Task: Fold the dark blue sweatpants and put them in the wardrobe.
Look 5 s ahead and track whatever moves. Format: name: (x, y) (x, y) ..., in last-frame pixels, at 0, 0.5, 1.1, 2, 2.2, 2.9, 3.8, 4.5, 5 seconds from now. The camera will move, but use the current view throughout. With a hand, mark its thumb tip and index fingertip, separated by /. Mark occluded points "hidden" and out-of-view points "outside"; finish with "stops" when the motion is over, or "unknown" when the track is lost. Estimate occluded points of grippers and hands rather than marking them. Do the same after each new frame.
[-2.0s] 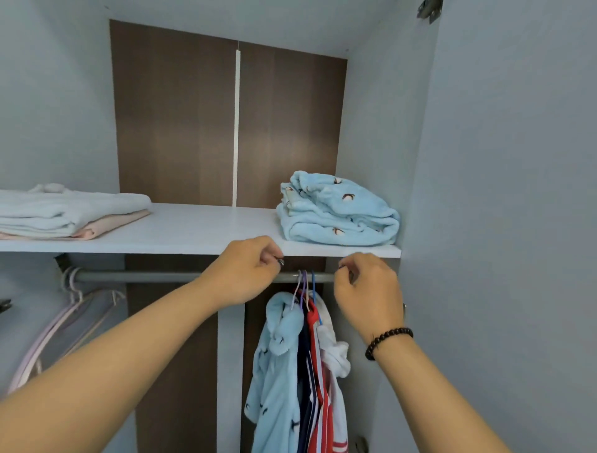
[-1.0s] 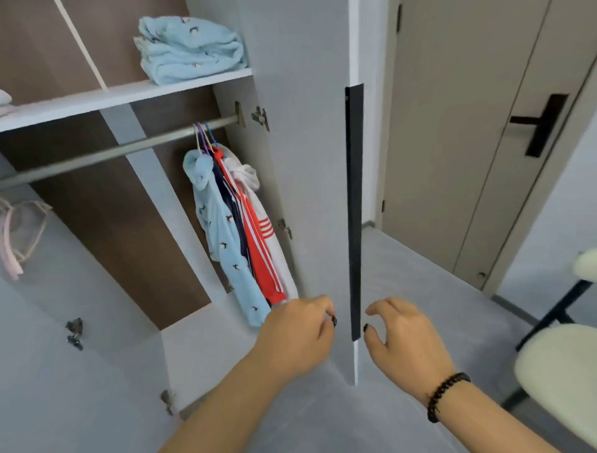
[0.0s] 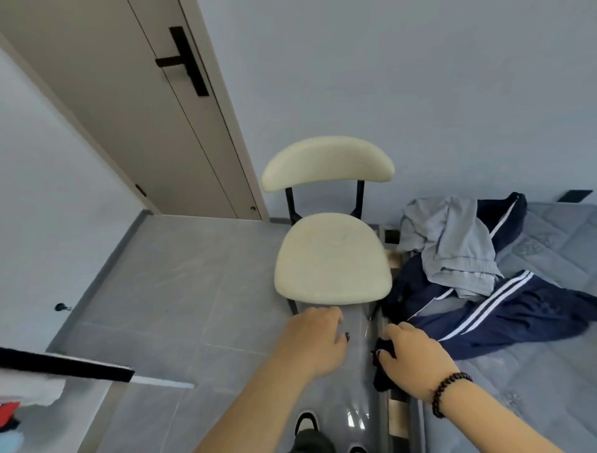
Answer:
dark blue sweatpants with white side stripes: (508, 316) (508, 316) (508, 316) (435, 327) (418, 330) (334, 338) (118, 448) outside hidden
left hand: (343, 330)/(340, 317) (363, 312)/(367, 310) (397, 348)/(400, 348) (402, 324)/(405, 331) (384, 337)/(388, 328) (289, 379)/(291, 370) (64, 408)/(107, 411) outside unknown
right hand: (377, 341)/(378, 328) (404, 337)/(406, 336) (442, 344)/(446, 354) (390, 372)/(387, 367) (385, 373)/(383, 370) (333, 352)/(330, 353) (139, 438)/(134, 452) outside/(50, 373) outside

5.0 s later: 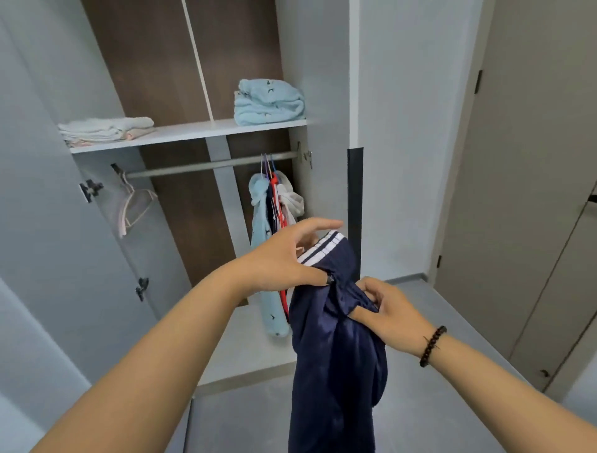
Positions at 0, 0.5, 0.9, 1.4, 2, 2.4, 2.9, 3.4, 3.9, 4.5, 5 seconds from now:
dark blue sweatpants with white side stripes: (336, 355) (278, 362) (238, 349) (216, 346) (240, 307) (247, 289) (289, 298) (283, 339) (251, 378) (142, 443) outside
left hand: (330, 275)/(349, 221) (260, 284)/(241, 280) (235, 263)/(227, 260) (184, 291)/(168, 295) (221, 235)/(216, 229) (259, 209)/(264, 200) (288, 221)/(293, 205) (276, 267)/(265, 218) (255, 280)/(259, 268) (173, 342)/(171, 320) outside/(57, 427)
right hand: (343, 307)/(349, 303) (304, 303)/(304, 288) (293, 387)/(303, 395) (298, 273)/(294, 279) (288, 222)/(275, 206) (281, 248)/(262, 213) (301, 210)/(300, 207) (266, 233)/(296, 246) (234, 267)/(269, 254) (182, 297)/(194, 337) (82, 413)/(73, 427)

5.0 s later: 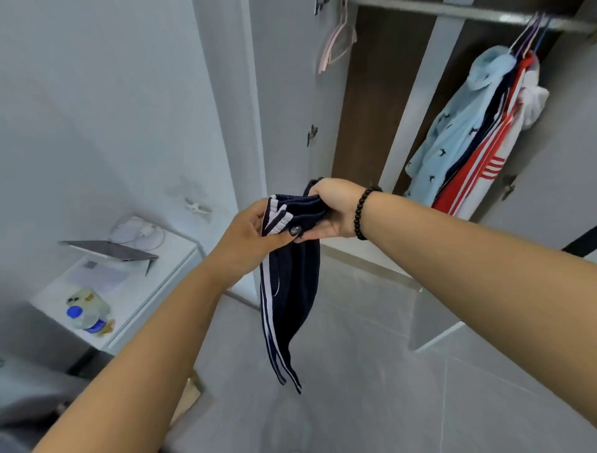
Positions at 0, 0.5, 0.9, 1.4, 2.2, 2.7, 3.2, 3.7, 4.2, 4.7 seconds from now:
dark blue sweatpants with white side stripes: (291, 280) (216, 343) (200, 416) outside outside outside outside outside outside outside
left hand: (295, 232)/(298, 204) (213, 276)/(211, 255) (177, 385)/(172, 359) outside outside outside outside outside outside outside
right hand: (307, 206)/(299, 212) (233, 242)/(228, 253) (196, 335)/(197, 336) outside outside outside outside outside outside (213, 451)/(215, 443)

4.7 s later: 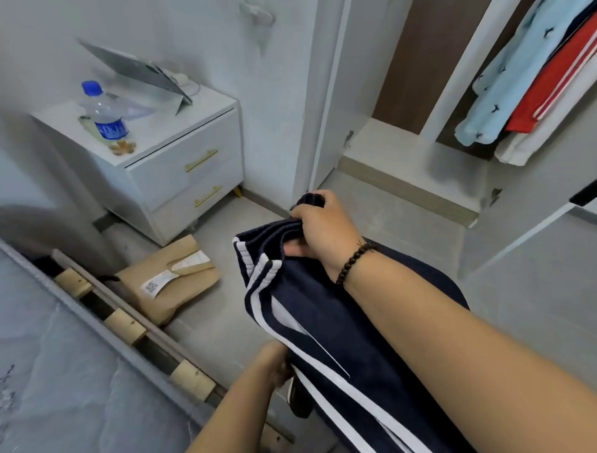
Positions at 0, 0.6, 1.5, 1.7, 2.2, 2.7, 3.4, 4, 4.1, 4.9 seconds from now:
dark blue sweatpants with white side stripes: (359, 350) (373, 361) (388, 380) (394, 381) (401, 353) (390, 314) (358, 299) (433, 199) (449, 165) outside
left hand: (296, 343)/(305, 348) (265, 314)/(265, 306) (332, 376)/(344, 390) (335, 364)/(310, 321) outside/(457, 390) (360, 303)/(389, 307) (369, 347)/(364, 304) (424, 29)/(414, 56) outside (499, 338)/(493, 315)
right hand: (291, 213)/(296, 203) (318, 283)/(326, 265) (426, 328)/(423, 343) (434, 346)/(432, 355) (446, 358)/(443, 338) (446, 329)/(435, 303) (418, 278)/(402, 279) (560, 107)/outside outside outside

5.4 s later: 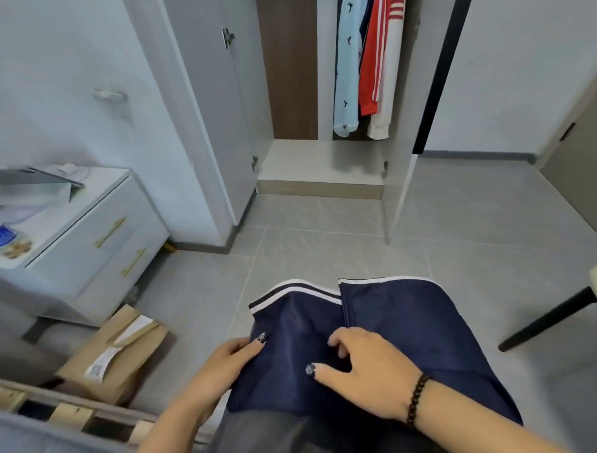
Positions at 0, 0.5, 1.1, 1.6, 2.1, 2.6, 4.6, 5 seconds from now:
dark blue sweatpants with white side stripes: (382, 336) (377, 336) (380, 349) (414, 354) (439, 351) (419, 376) (377, 361) (378, 358)
left hand: (271, 343)/(274, 354) (291, 340)/(280, 331) (259, 296)/(294, 312) (297, 313)/(318, 318) (360, 334)/(352, 341) (364, 331)/(322, 311) unknown
right hand: (310, 369)/(324, 348) (363, 361)/(352, 355) (268, 378)/(265, 362) (328, 343)/(325, 336) (366, 345)/(362, 316) (369, 314)/(378, 322) (332, 291)/(348, 305) (342, 274)/(350, 285)

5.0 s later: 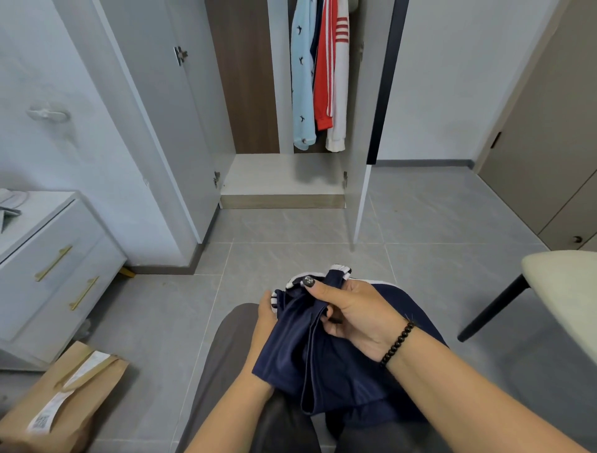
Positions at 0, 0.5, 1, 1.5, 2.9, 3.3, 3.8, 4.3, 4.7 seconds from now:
dark blue sweatpants with white side stripes: (340, 364) (348, 348) (395, 291) (371, 235) (226, 208) outside (370, 371) (432, 352) (455, 342)
right hand: (302, 285)/(310, 296) (310, 283)/(307, 283) (336, 186)/(340, 200) (416, 106)/(420, 110) (201, 78)/(205, 89) outside (467, 283)/(458, 279) (550, 303)/(540, 292) (594, 294)/outside

